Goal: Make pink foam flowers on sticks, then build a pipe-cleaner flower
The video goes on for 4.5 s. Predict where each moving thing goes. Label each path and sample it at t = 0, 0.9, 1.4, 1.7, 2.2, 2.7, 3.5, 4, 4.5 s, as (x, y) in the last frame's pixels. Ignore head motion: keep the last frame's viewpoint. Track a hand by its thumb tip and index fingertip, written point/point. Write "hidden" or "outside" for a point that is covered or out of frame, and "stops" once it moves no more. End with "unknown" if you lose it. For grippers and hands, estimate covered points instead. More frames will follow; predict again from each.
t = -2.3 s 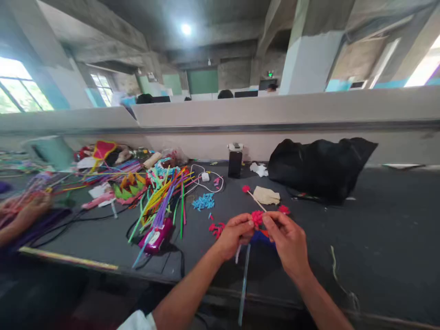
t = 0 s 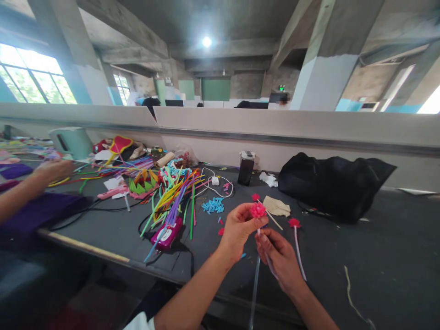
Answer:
pink flower with pale pink stem: (258, 212) (260, 215) (258, 217) (255, 216) (258, 213) (280, 218) (303, 223) stops
pink flower with cream stem: (256, 197) (256, 197) (256, 197) (256, 197) (256, 197) (256, 197) (256, 197) (256, 197) (240, 204)
left hand: (270, 220)/(262, 209) (275, 224)/(268, 212) (273, 228)/(270, 207) (270, 226)/(268, 209) (268, 225)/(264, 203) (260, 219)/(258, 215) (261, 223)/(261, 219) (264, 224)/(265, 222) (250, 206)/(252, 211)
right hand: (261, 235)/(257, 239) (270, 237)/(268, 247) (272, 239)/(270, 242) (274, 243)/(274, 245) (277, 240)/(276, 242) unknown

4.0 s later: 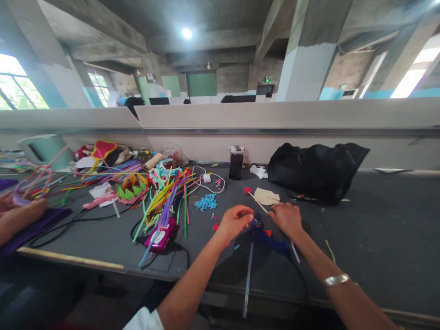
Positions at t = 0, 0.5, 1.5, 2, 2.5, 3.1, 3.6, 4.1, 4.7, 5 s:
pink flower with cream stem: (247, 191) (231, 197) (228, 194) (230, 186) (235, 189) (241, 191) (242, 193) (240, 192) (243, 195) (243, 196)
left hand: (254, 217)/(255, 214) (240, 200)/(243, 205) (234, 200)/(245, 201) (231, 198)/(238, 195) (241, 202)/(244, 208) (242, 206)/(250, 201) (242, 208)/(251, 203) (242, 206)/(247, 206) (245, 210)/(251, 212) (245, 210)/(251, 211)
right hand: (271, 212)/(274, 214) (255, 214)/(255, 219) (259, 196)/(258, 196) (250, 192)/(247, 193) (251, 194)/(248, 194) (257, 198)/(254, 201) (259, 201)/(258, 206) (260, 199)/(256, 199) (257, 201)/(253, 204) (257, 202)/(254, 206)

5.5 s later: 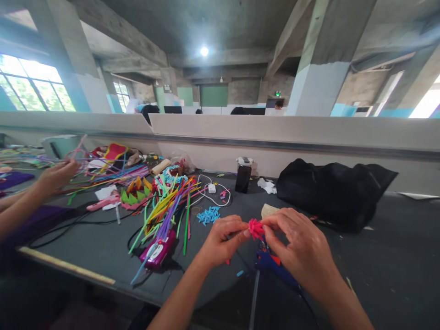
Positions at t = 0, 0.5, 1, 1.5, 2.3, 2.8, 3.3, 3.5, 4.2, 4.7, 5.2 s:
left hand: (253, 234)/(257, 238) (251, 233)/(256, 236) (254, 233)/(256, 238) (252, 234)/(252, 242) (252, 233)/(256, 234) (252, 229)/(254, 235) (251, 229)/(254, 232) (252, 230)/(252, 236) (250, 229)/(250, 239) (249, 232)/(247, 240) (249, 230)/(245, 241)
right hand: (266, 225)/(263, 229) (271, 223)/(266, 222) (269, 223)/(268, 230) (267, 226)/(263, 226) (270, 226)/(267, 233) (270, 226)/(264, 230) (270, 227)/(266, 232) (270, 227)/(267, 234) (269, 229)/(266, 232) (271, 232)/(267, 239) (270, 230)/(264, 235)

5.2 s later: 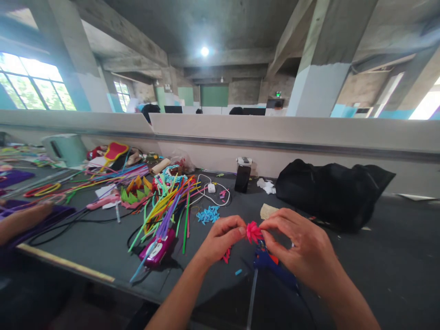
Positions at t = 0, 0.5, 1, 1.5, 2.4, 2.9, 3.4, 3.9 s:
pink flower with cream stem: (253, 232) (253, 230) (253, 232) (252, 228) (253, 231) (253, 228) (254, 231) (242, 218)
left hand: (247, 229)/(243, 240) (248, 232)/(251, 231) (248, 233)/(246, 239) (246, 229)/(245, 236) (248, 229)/(247, 238) (248, 228)/(246, 235) (250, 230)/(247, 238) (239, 222)/(238, 226)
right hand: (268, 229)/(262, 233) (269, 229)/(263, 232) (268, 229)/(264, 237) (270, 226)/(264, 228) (268, 227)/(265, 233) (268, 226)/(263, 226) (269, 229)/(266, 237) (268, 224)/(263, 220)

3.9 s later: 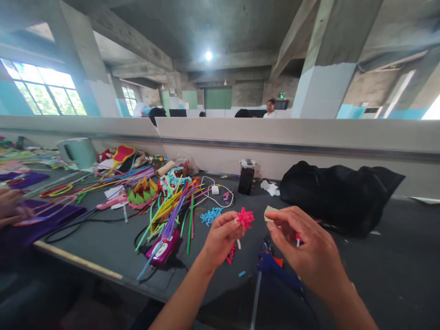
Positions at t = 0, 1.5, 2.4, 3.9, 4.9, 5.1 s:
pink flower with cream stem: (245, 219) (253, 229) (251, 221) (256, 219) stops
left hand: (242, 223)/(241, 227) (252, 233)/(252, 230) (248, 226)/(248, 222) (252, 226)/(254, 223) (255, 224)/(255, 219) (256, 226)/(256, 220)
right hand: (271, 225)/(266, 221) (261, 231)/(254, 230) (260, 229)/(259, 220) (270, 224)/(268, 219) (264, 223)/(261, 229) (265, 223)/(262, 231)

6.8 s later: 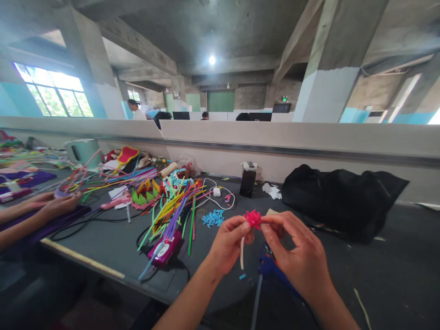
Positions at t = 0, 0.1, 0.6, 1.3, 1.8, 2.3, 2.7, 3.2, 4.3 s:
left hand: (252, 225)/(254, 225) (251, 224)/(252, 223) (254, 229)/(253, 225) (254, 228)/(253, 227) (255, 233)/(259, 237) (251, 228)/(253, 226) stops
right hand: (266, 228)/(262, 228) (265, 229)/(261, 226) (263, 228)/(259, 231) (266, 228)/(261, 229) (267, 228)/(264, 235) (267, 232)/(261, 228) (264, 232)/(257, 228) (263, 231)/(257, 232) (268, 237)/(265, 233)

